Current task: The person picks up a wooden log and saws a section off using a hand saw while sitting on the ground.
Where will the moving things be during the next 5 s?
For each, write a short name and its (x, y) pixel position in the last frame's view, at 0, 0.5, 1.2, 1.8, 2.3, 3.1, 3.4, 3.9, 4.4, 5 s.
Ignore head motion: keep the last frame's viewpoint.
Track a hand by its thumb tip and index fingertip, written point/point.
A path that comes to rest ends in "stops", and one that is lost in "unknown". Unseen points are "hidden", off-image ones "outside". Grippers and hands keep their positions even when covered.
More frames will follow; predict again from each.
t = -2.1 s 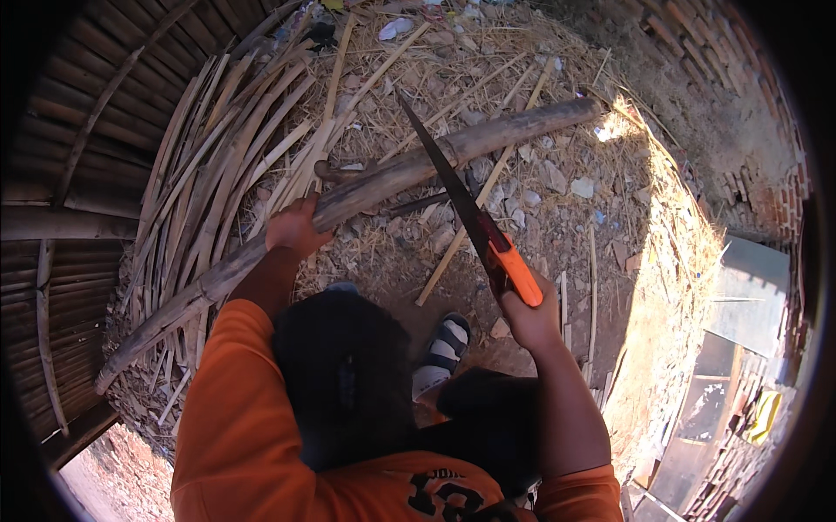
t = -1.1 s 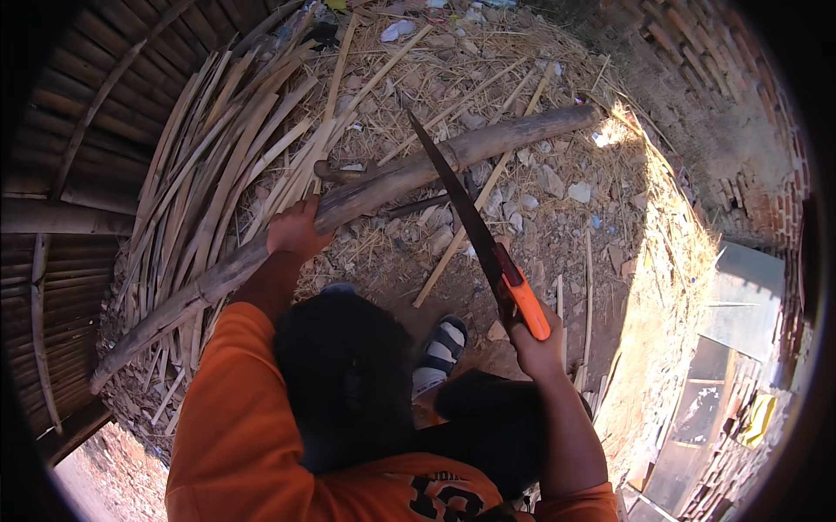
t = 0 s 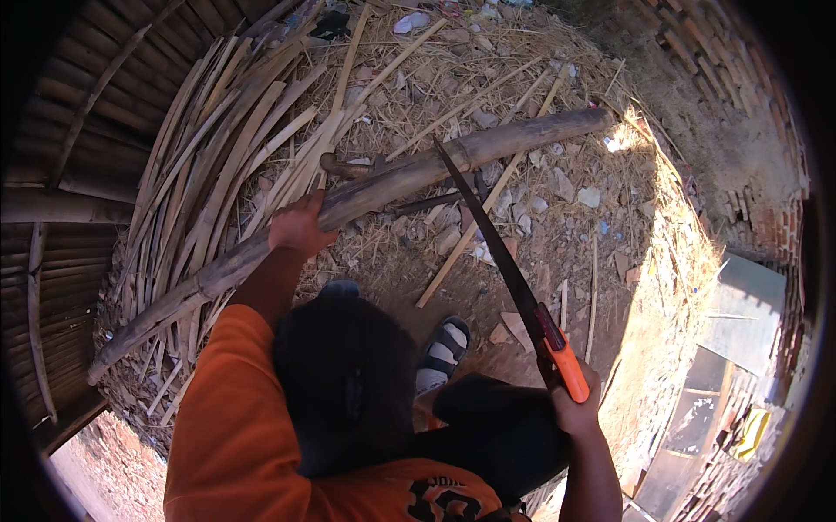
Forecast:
hand saw with orange handle: (512, 277) (510, 257) (477, 233) (487, 226) (508, 265) (476, 211) (516, 284) (509, 261) (527, 272) (479, 215)
left hand: (331, 234)/(319, 190) (331, 233)/(318, 191) (329, 233)/(317, 191) (335, 233)/(320, 192) (331, 236)/(316, 194) (333, 236)/(317, 196) (332, 238)/(316, 197) (331, 240)/(314, 198) (330, 235)/(314, 193) (326, 248)/(311, 204)
right hand: (552, 374)/(546, 354) (551, 346)/(545, 332) (499, 316)/(503, 304) (519, 314)/(517, 301) (550, 361)/(541, 337) (497, 289)/(498, 281) (552, 381)/(546, 358) (551, 359)/(543, 337) (578, 369)/(571, 359) (510, 284)/(507, 280)

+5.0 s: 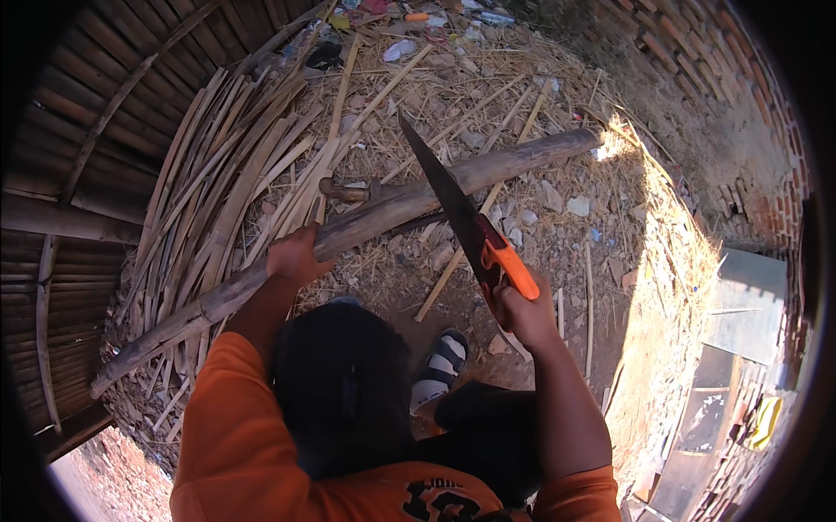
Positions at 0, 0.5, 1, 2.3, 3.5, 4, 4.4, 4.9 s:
hand saw with orange handle: (468, 224) (481, 260) (467, 253) (465, 257) (447, 225) (452, 232) (487, 291) (486, 288)
right hand: (500, 288)/(498, 285) (516, 339)/(514, 331) (501, 338)/(498, 325) (494, 342)/(491, 330) (481, 296)/(480, 288) (485, 297)/(483, 288) (531, 382)/(522, 356) (529, 375)/(523, 356)

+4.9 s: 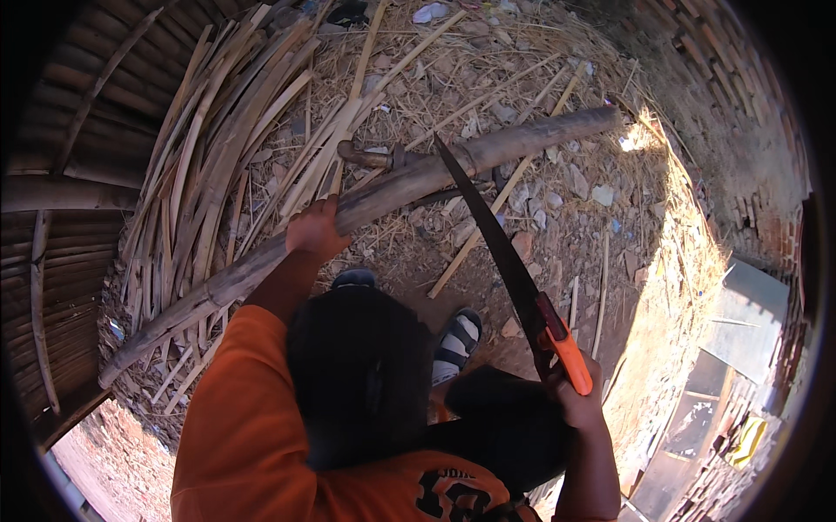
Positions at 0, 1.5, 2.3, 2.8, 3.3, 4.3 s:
hand saw with orange handle: (515, 277) (489, 234) (509, 258) (510, 262) (505, 255) (519, 261)
machete with wooden handle: (396, 159) (396, 159) (396, 159) (400, 157) (396, 155) (316, 70)
left hand: (345, 238)/(333, 195) (344, 232)/(329, 190) (351, 230)/(331, 194) (350, 169)/(342, 149) (355, 167)/(354, 148) (347, 241)/(342, 193)
right hand: (550, 371)/(546, 350) (522, 315)/(517, 306) (550, 345)/(551, 342) (556, 358)/(552, 356) (553, 355)/(552, 357) (550, 374)/(550, 362)

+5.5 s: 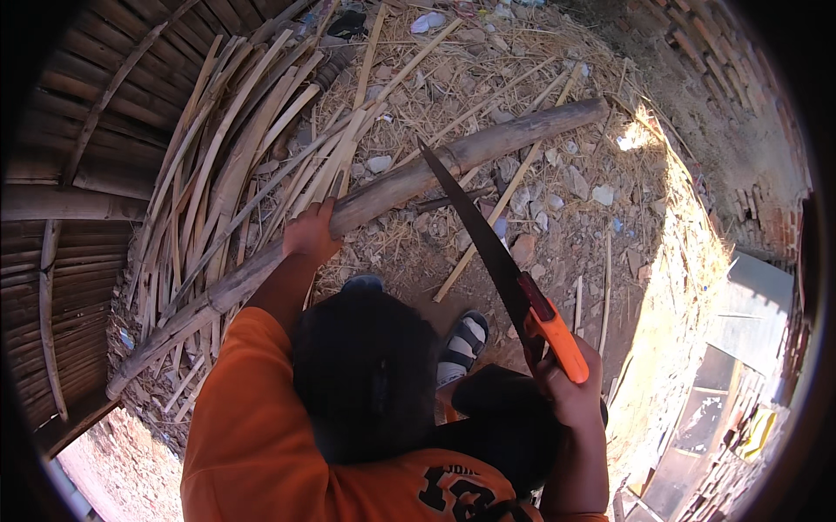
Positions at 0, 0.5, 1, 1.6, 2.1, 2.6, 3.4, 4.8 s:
hand saw with orange handle: (500, 268) (479, 250) (483, 279) (469, 214) (461, 208) (457, 196) (482, 239) (455, 281)
long thick bamboo log: (366, 202) (368, 205) (365, 200) (366, 204) (365, 206) (365, 204) (367, 208) (364, 237)
left hand: (337, 241)/(330, 197) (339, 247)/(332, 202) (338, 244)/(330, 197) (339, 242)/(332, 198) (342, 242)/(333, 199) (341, 246)/(334, 201) (345, 246)/(335, 203) (338, 271)/(330, 233)
right hand: (544, 366)/(539, 352) (505, 334)/(507, 323) (547, 371)/(537, 358) (498, 277)/(497, 273) (487, 274)/(485, 264) (484, 257)/(485, 253) (520, 317)/(513, 300) (489, 351)/(487, 342)

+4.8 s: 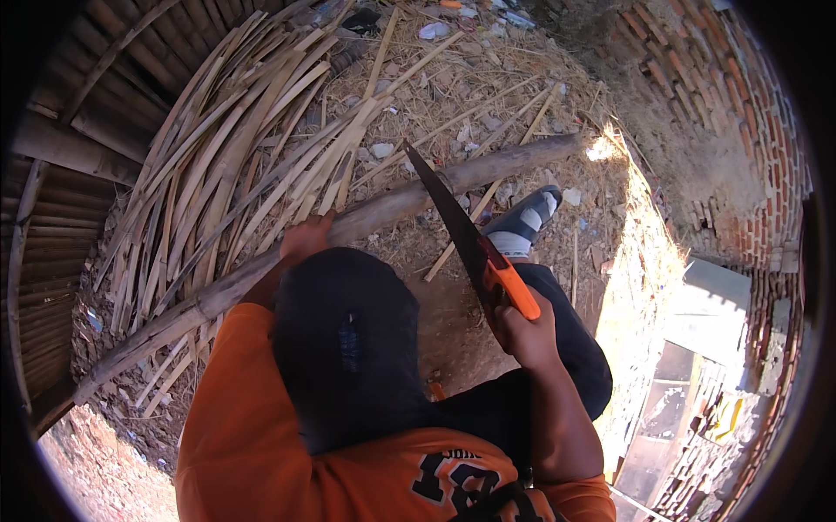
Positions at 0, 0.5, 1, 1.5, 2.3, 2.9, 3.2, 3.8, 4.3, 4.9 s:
hand saw with orange handle: (470, 248) (478, 257) (477, 262) (461, 230) (464, 251) (475, 255) (452, 229) (478, 261) (486, 270) (470, 243)
long thick bamboo log: (361, 219) (340, 226) (337, 227) (340, 226) (341, 225) (340, 229) (343, 225) (334, 228) (336, 227) (342, 226)
left hand: (336, 249)/(331, 211) (303, 264)/(291, 226) (306, 265)/(292, 228) (309, 263)/(296, 229) (308, 263)/(294, 229) (308, 264)/(292, 230) (311, 259)/(297, 223) (303, 265)/(287, 232) (306, 265)/(292, 227) (311, 261)/(296, 229)
right hand: (501, 310)/(497, 303) (513, 329)/(510, 320) (513, 331)/(509, 321) (493, 293)/(489, 287) (492, 324)/(491, 316) (514, 329)/(505, 314) (483, 305)/(481, 296) (520, 339)/(511, 326) (531, 344)/(522, 331) (511, 307)/(503, 298)

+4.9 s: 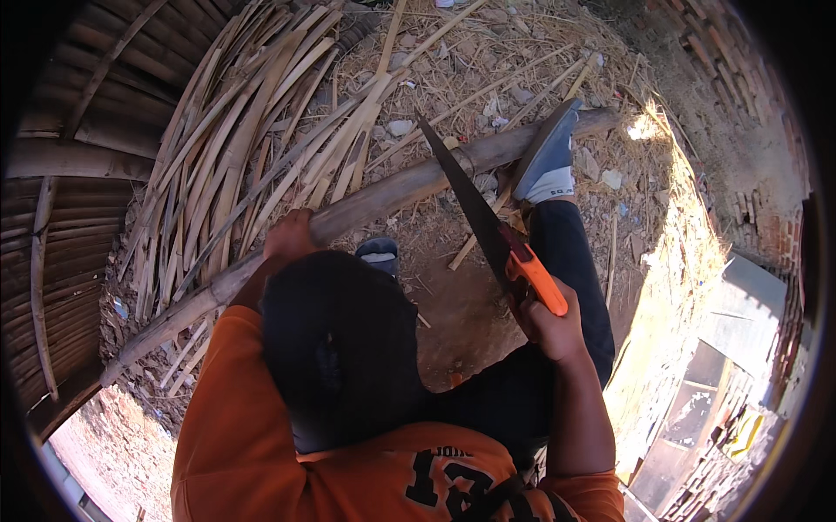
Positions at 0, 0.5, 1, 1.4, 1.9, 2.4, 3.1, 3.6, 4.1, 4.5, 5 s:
hand saw with orange handle: (489, 232) (484, 233) (482, 230) (478, 229) (477, 224) (484, 232) (507, 272) (500, 267) (494, 260) (477, 230) (478, 219)
left hand: (324, 247)/(308, 213) (325, 246)/(311, 211) (324, 247)/(309, 213) (324, 245)/(311, 211) (322, 244)/(308, 211) (322, 246)/(309, 212) (318, 245)/(305, 210) (321, 248)/(302, 213) (328, 242)/(310, 205) (321, 224)/(314, 199) (329, 239)/(321, 204)
right hand: (531, 307)/(524, 296) (509, 316)/(511, 308) (505, 315)/(503, 303) (504, 315)/(501, 303) (503, 309)/(502, 298) (513, 313)/(508, 299) (548, 376)/(538, 352) (542, 364)/(532, 345) (522, 342)/(521, 328) (500, 315)/(500, 304) (502, 292)/(504, 280)

